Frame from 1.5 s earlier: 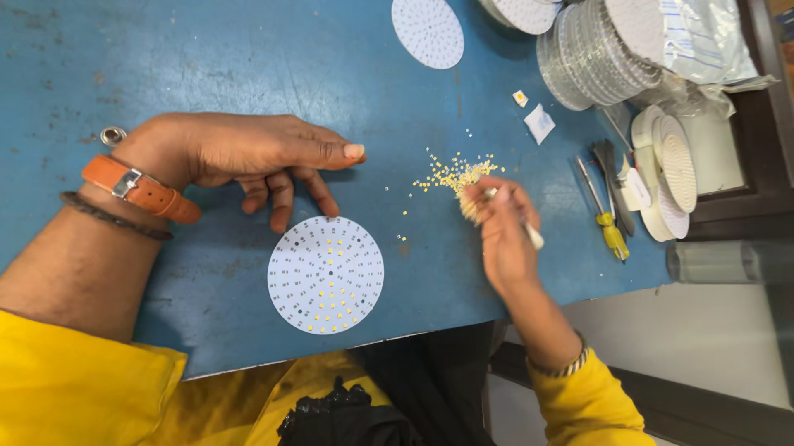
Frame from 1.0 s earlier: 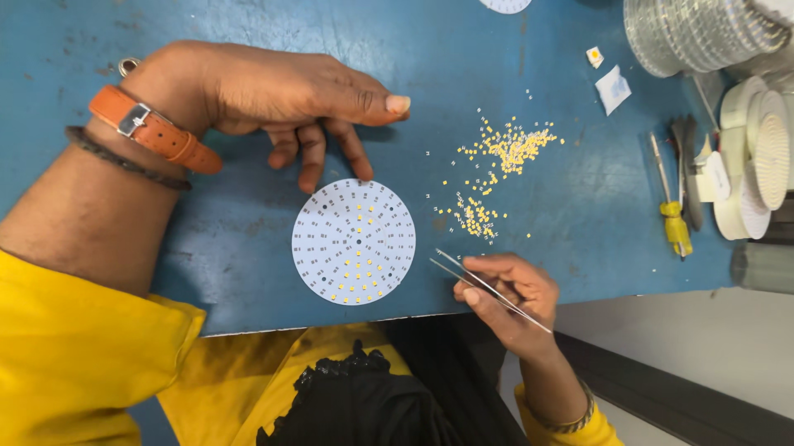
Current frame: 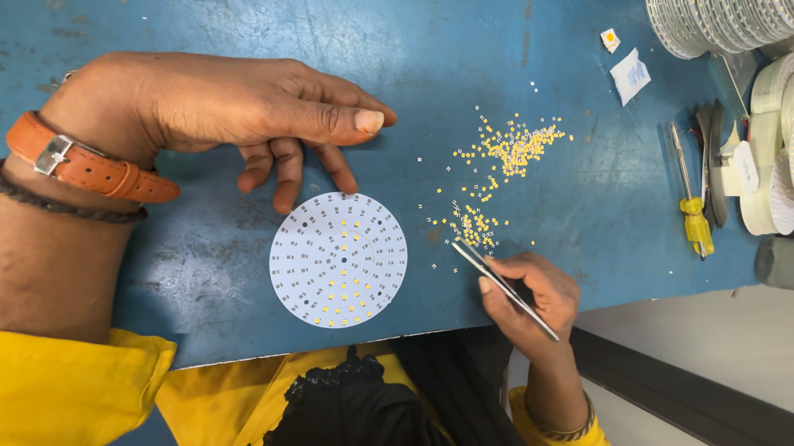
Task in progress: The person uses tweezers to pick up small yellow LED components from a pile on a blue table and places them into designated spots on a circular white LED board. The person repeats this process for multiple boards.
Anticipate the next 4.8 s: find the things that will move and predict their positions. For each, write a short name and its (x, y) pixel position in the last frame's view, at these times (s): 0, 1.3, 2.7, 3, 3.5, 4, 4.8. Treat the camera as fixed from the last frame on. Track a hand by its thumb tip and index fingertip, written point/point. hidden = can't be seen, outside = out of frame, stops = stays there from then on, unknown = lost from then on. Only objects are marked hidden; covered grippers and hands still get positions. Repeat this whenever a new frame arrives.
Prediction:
metal tweezers: (506, 290) (433, 343) (486, 275) (492, 273) (490, 273) (517, 269) (387, 351)
round white LED board: (339, 260) (340, 260) (339, 281) (338, 281) (338, 281) (339, 283) (336, 290)
left hand: (369, 127)/(386, 112) (363, 137)/(374, 132) (391, 171)/(402, 151) (391, 171)/(405, 151) (390, 173)/(405, 149) (393, 176)/(398, 157) (377, 205)/(390, 167)
right hand: (481, 277)/(494, 264) (412, 326)/(419, 314) (459, 263)/(473, 246) (465, 258)/(479, 244) (463, 257)/(475, 244) (539, 275)/(531, 282) (357, 332)/(368, 318)

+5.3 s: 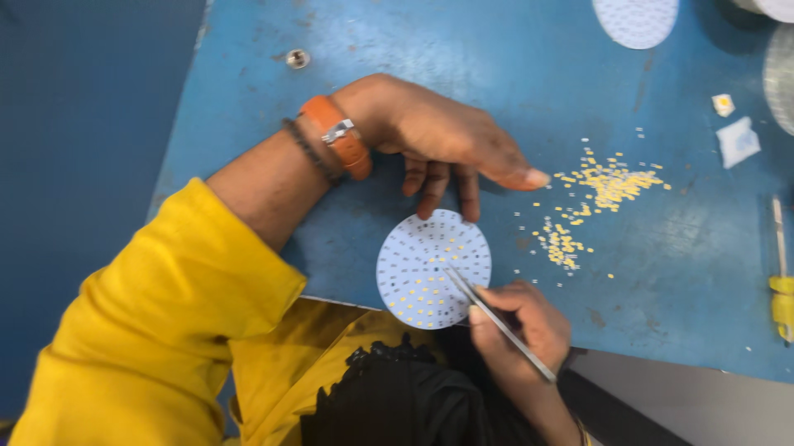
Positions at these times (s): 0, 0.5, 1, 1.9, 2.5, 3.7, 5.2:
metal tweezers: (501, 325) (626, 319) (576, 292) (524, 331) (594, 273) (490, 311) (604, 266)
round white LED board: (434, 269) (448, 266) (446, 265) (437, 266) (446, 267) (436, 267) (457, 265)
left hand: (534, 180)/(511, 175) (538, 183)/(525, 171) (539, 182)/(524, 171) (535, 183)/(518, 171) (541, 185)/(518, 168) (540, 182)/(520, 181) (552, 182)/(531, 168)
right hand: (477, 307)/(489, 295) (615, 302)/(606, 295) (557, 270)/(566, 264) (495, 317)/(505, 307) (575, 248)/(584, 240) (463, 292)/(476, 284) (585, 243)/(599, 237)

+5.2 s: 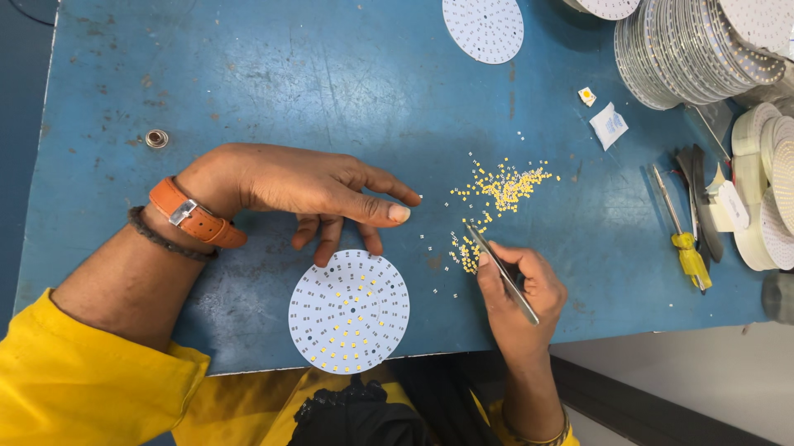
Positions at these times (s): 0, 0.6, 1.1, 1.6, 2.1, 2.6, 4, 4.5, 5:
metal tweezers: (502, 273) (453, 324) (410, 329) (405, 329) (493, 296) (520, 280) (419, 379) (460, 363) (522, 315)
round white LED board: (350, 311) (341, 316) (331, 317) (334, 317) (334, 318) (351, 311) (336, 314) (343, 313) (354, 309)
left hand: (408, 218)/(413, 197) (398, 220)/(405, 201) (388, 223)/(395, 205) (389, 223)/(400, 200) (396, 223)/(408, 205) (407, 218)/(416, 197) (395, 224)/(405, 207) (393, 221)/(409, 202) (408, 223)/(415, 195)
right hand: (481, 254)/(493, 246) (425, 309)/(430, 293) (382, 337)/(380, 312) (380, 337)/(377, 314) (463, 282)/(472, 271) (498, 261)/(504, 254) (394, 360)/(406, 350) (432, 346)/(444, 333) (498, 297)/(505, 286)

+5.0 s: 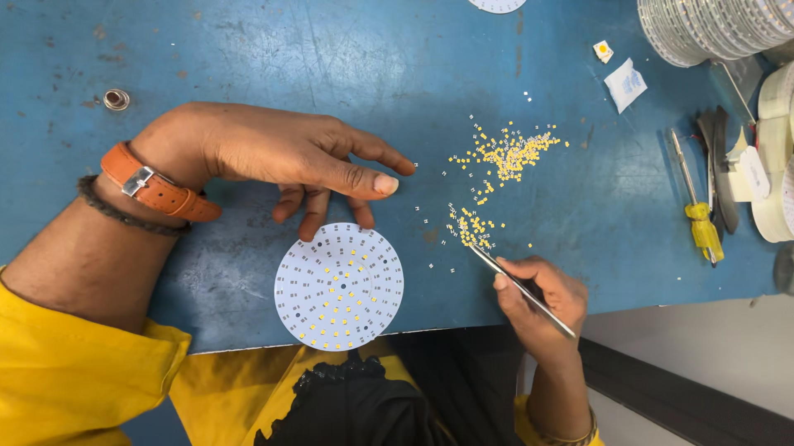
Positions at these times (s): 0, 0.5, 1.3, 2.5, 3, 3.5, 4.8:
metal tweezers: (522, 291) (508, 297) (360, 325) (475, 287) (470, 278) (501, 246) (617, 203)
round white LED board: (339, 286) (336, 287) (318, 297) (331, 290) (331, 287) (325, 295) (327, 293)
left hand: (395, 192)/(408, 162) (383, 192)/(408, 163) (376, 195)/(395, 174) (382, 194)/(402, 168) (380, 192)/(396, 169) (381, 192)/(396, 172) (388, 199)/(399, 166)
right hand: (498, 272)/(505, 260) (481, 278)/(488, 266) (333, 311)/(342, 293) (449, 268)/(459, 255) (448, 267)/(455, 253) (523, 248)/(503, 257) (629, 211)/(605, 210)

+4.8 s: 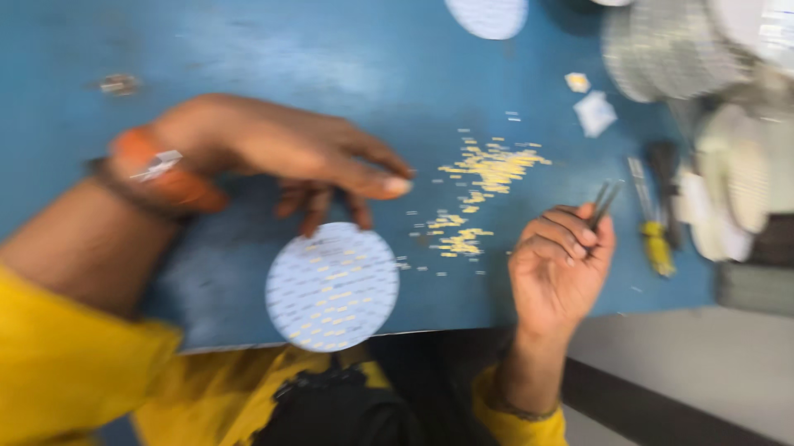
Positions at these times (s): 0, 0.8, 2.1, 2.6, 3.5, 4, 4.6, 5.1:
metal tweezers: (599, 213) (522, 315) (565, 270) (366, 313) (507, 261) (514, 255) (510, 255) (356, 309)
round white LED board: (333, 287) (336, 283) (348, 283) (320, 297) (336, 286) (351, 281) (351, 281) (326, 295)
left hand: (404, 197)/(402, 170) (404, 195)/(398, 168) (414, 201)/(409, 169) (386, 201)/(396, 183) (400, 195)/(402, 172) (409, 192)/(415, 171) (411, 194)/(417, 171) (392, 197)/(398, 176)
right hand: (609, 220)/(589, 219) (503, 309)/(506, 295) (581, 267)/(565, 272) (341, 302)/(349, 287) (488, 238)/(494, 232) (496, 234)/(506, 228) (489, 234)/(499, 226) (329, 294)/(340, 283)

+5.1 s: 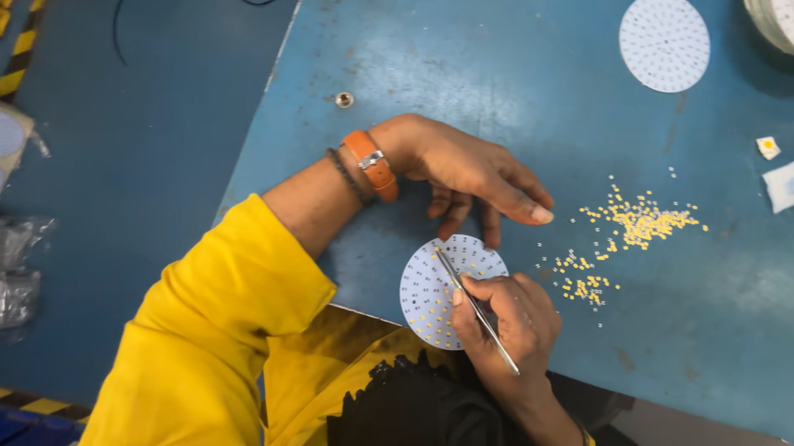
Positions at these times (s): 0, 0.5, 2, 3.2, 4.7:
metal tweezers: (478, 312) (488, 309) (667, 322) (472, 309) (592, 297)
round white LED board: (454, 292) (454, 293) (479, 290) (453, 294) (461, 293)
left hand: (542, 220)/(539, 206) (544, 221)/(539, 205) (562, 225)/(561, 204) (540, 223)/(536, 206) (548, 221)/(543, 205)
right hand: (456, 293)/(469, 285) (468, 291)/(483, 279) (696, 331)/(683, 336) (448, 296)/(463, 280) (619, 305)/(597, 307)

